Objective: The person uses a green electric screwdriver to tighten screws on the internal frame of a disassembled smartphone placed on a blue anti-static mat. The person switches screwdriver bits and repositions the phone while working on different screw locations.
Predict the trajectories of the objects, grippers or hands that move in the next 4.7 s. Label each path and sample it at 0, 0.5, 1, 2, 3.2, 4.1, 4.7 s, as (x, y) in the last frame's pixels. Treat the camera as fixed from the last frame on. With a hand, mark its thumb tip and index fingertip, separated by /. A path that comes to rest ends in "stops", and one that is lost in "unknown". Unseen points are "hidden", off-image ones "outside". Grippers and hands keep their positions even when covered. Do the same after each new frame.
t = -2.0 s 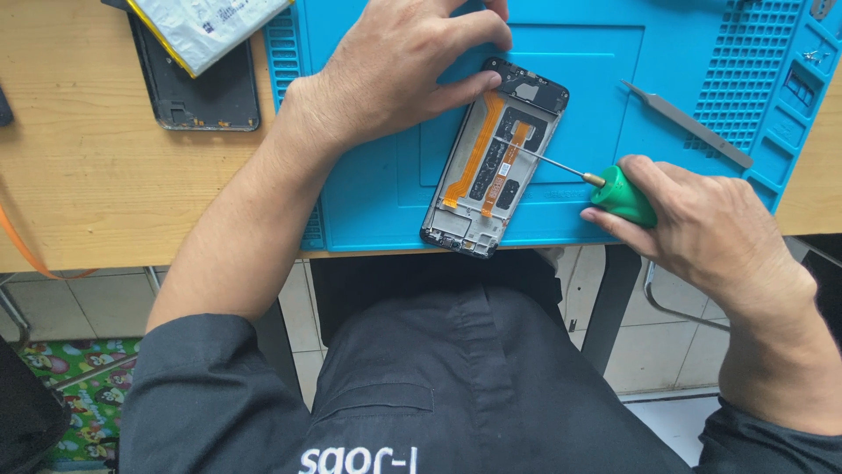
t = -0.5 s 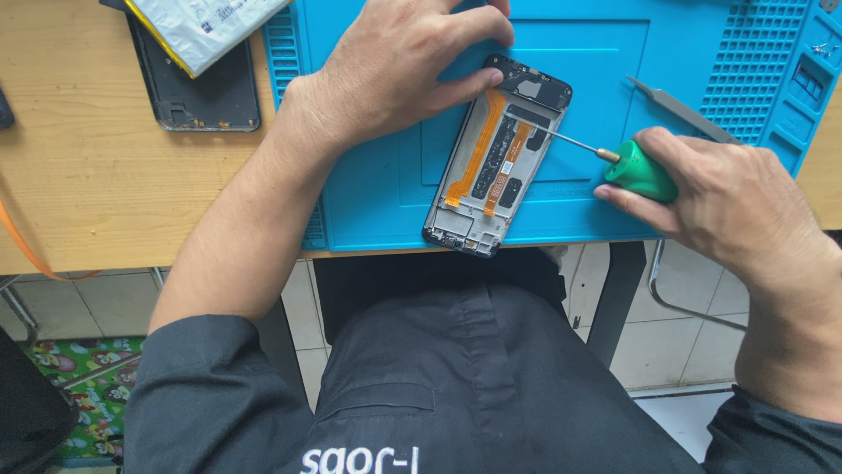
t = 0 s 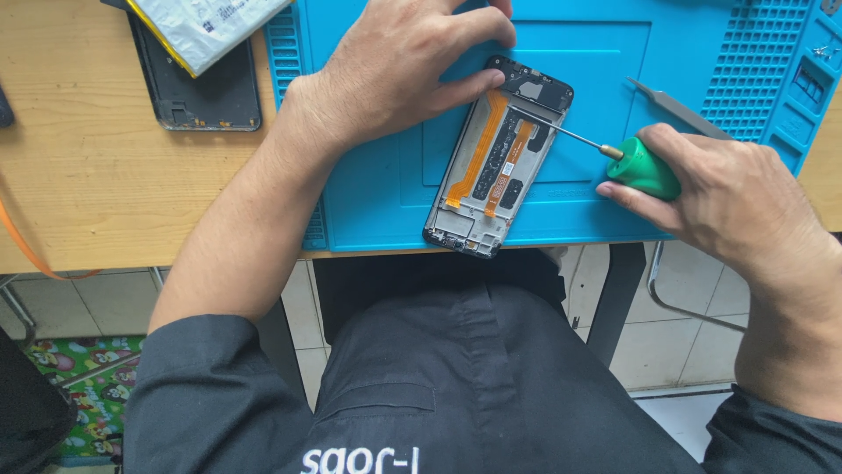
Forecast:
left hand: (500, 71)/(502, 41) (501, 71)/(500, 41) (499, 71)/(500, 41) (499, 71)/(500, 41) (499, 74)/(500, 42) (498, 46)/(501, 39) (515, 100)/(494, 105)
right hand: (610, 203)/(652, 154) (605, 204)/(659, 164) (608, 210)/(654, 161) (622, 209)/(660, 152) (613, 200)/(653, 150) (606, 198)/(652, 147) (606, 213)/(627, 137)

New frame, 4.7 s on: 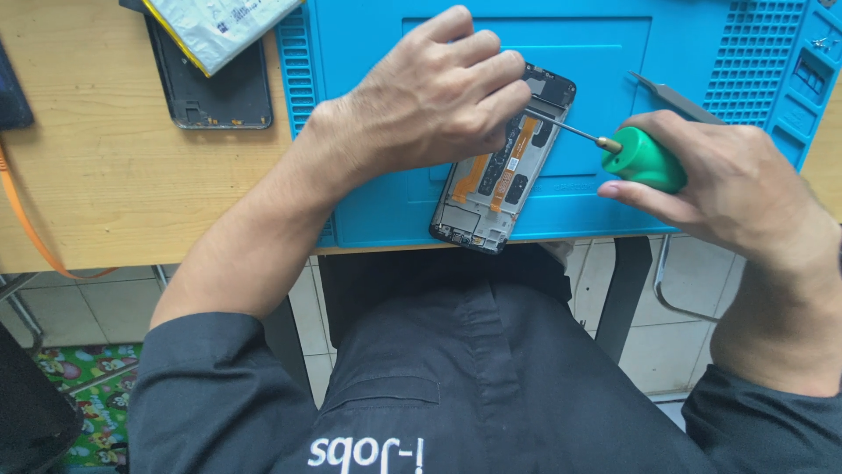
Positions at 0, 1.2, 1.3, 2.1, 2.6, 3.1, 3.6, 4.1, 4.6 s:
green electric screwdriver: (645, 159) outside (828, 230) (636, 295) (656, 221) (644, 189) (638, 196) (641, 192) (634, 193)
left hand: (518, 91)/(497, 97) (423, 136)/(416, 139) (376, 157)/(374, 161) (292, 252)/(288, 252) (267, 219)/(272, 199) (419, 307)/(390, 249) (466, 229)/(483, 159) (460, 218)/(483, 153) (457, 217)/(482, 152)
right hand: (609, 205)/(629, 129) (803, 237)/(836, 205) (769, 246)/(808, 200) (638, 294)/(650, 245) (624, 225)/(654, 193) (609, 213)/(630, 167) (600, 221)/(635, 173) (611, 227)/(645, 174) (605, 230)/(637, 174)

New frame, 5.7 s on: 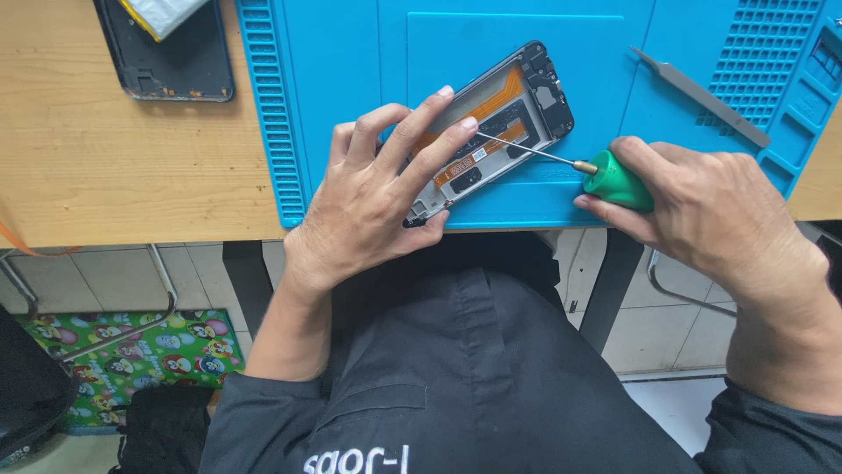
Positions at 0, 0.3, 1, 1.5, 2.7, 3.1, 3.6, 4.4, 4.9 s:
green electric screwdriver: (618, 182) (620, 180) (627, 182) (613, 193) (645, 187) (636, 183) (633, 182) stops
left hand: (446, 202)/(467, 127) (446, 200)/(467, 128) (457, 209)/(466, 128) (456, 189)/(455, 126) (475, 227)/(467, 127) (466, 211)/(466, 127) stops
right hand: (584, 217)/(628, 162) (588, 218)/(627, 160) (589, 224)/(624, 156) (577, 232)/(616, 173) (608, 222)/(655, 170) (601, 223)/(648, 169) (599, 223)/(644, 170) (603, 218)/(648, 163) (593, 219)/(645, 166)

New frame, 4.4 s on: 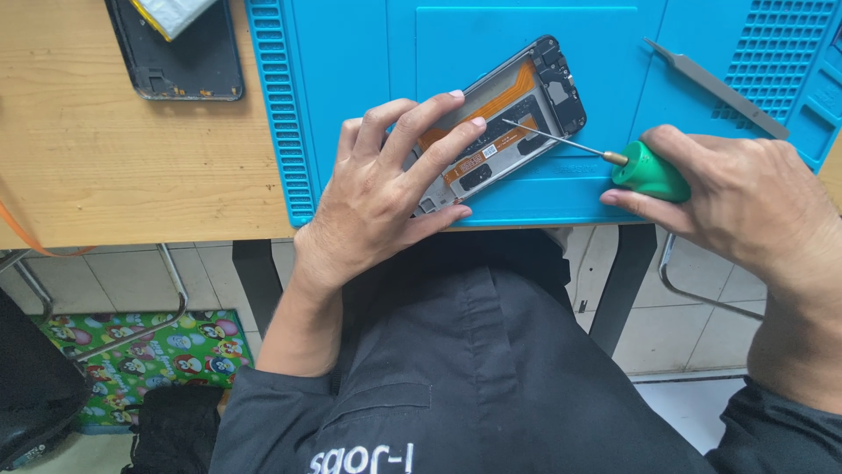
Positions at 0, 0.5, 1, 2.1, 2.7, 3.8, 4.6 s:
green electric screwdriver: (650, 172) (643, 172) (633, 180) (627, 187) (613, 183) (605, 186) (596, 190)
right hand: (615, 213)/(662, 156) (605, 214)/(658, 160) (598, 220)/(647, 161) (593, 227)/(638, 168) (577, 220)/(632, 167) (568, 226)/(621, 172) (560, 225)/(616, 178)

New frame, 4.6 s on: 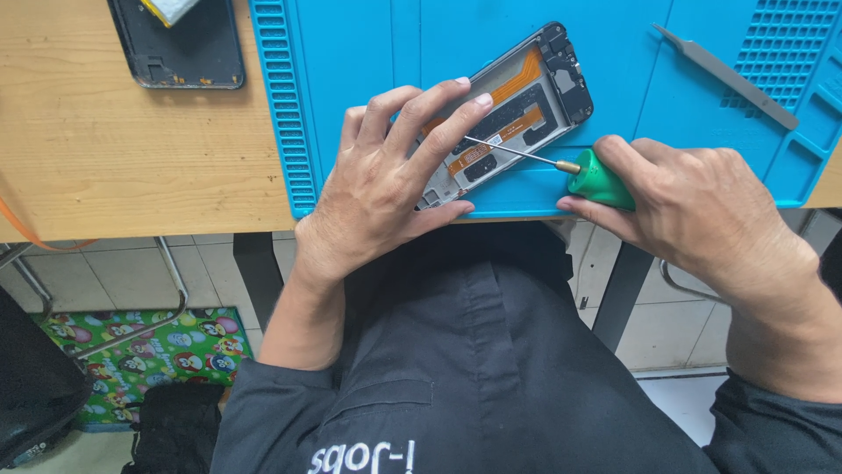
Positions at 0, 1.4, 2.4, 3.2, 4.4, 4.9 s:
green electric screwdriver: (601, 180) (598, 184) (606, 179) (604, 180) (428, 79) outside
smartphone frame with orange flex cables: (501, 118) (501, 119) (500, 118) (501, 117) (488, 132) (488, 132)
metal tweezers: (729, 79) (729, 79) (729, 79) (729, 79) (691, 41) outside
left hand: (475, 206)/(478, 104) (478, 205)/(478, 104) (474, 208)/(480, 104) (480, 209)/(479, 105) (454, 126)/outside outside
right hand: (565, 216)/(622, 169) (561, 221)/(618, 173) (569, 215)/(623, 167) (569, 217)/(623, 166) (686, 73)/(709, 35) outside

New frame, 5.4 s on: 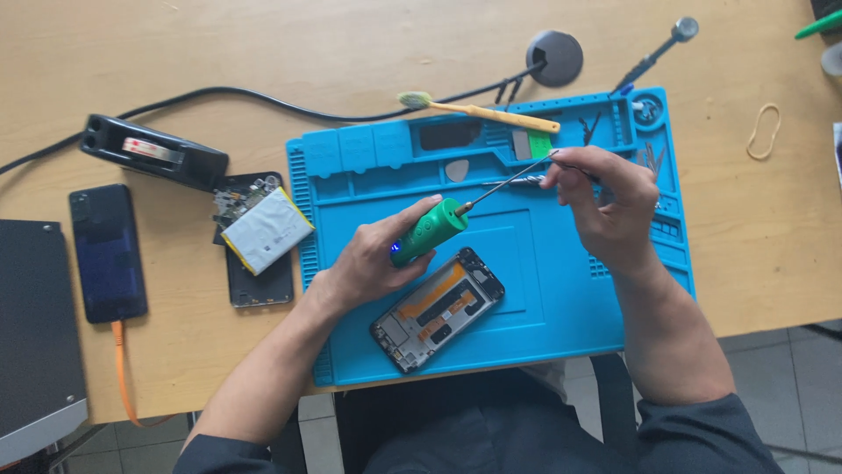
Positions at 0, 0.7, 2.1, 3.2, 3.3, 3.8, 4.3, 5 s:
green electric screwdriver: (426, 233) (426, 234) (470, 222) (454, 228) (447, 228) (411, 194) (392, 184) (410, 192)
metal tweezers: (585, 171) (586, 172) (634, 145) (734, 162) (742, 164) (555, 184) (575, 201) (568, 190)
left hand: (435, 256)/(439, 197) (433, 255)/(438, 196) (447, 261)/(450, 204) (441, 261)/(444, 219) (444, 258)/(444, 215) (413, 224)/(402, 183) (398, 211)/(377, 181) (416, 220)/(390, 188)
right hand: (562, 167)/(549, 149) (563, 166)/(547, 154) (624, 128)/(605, 129) unknown

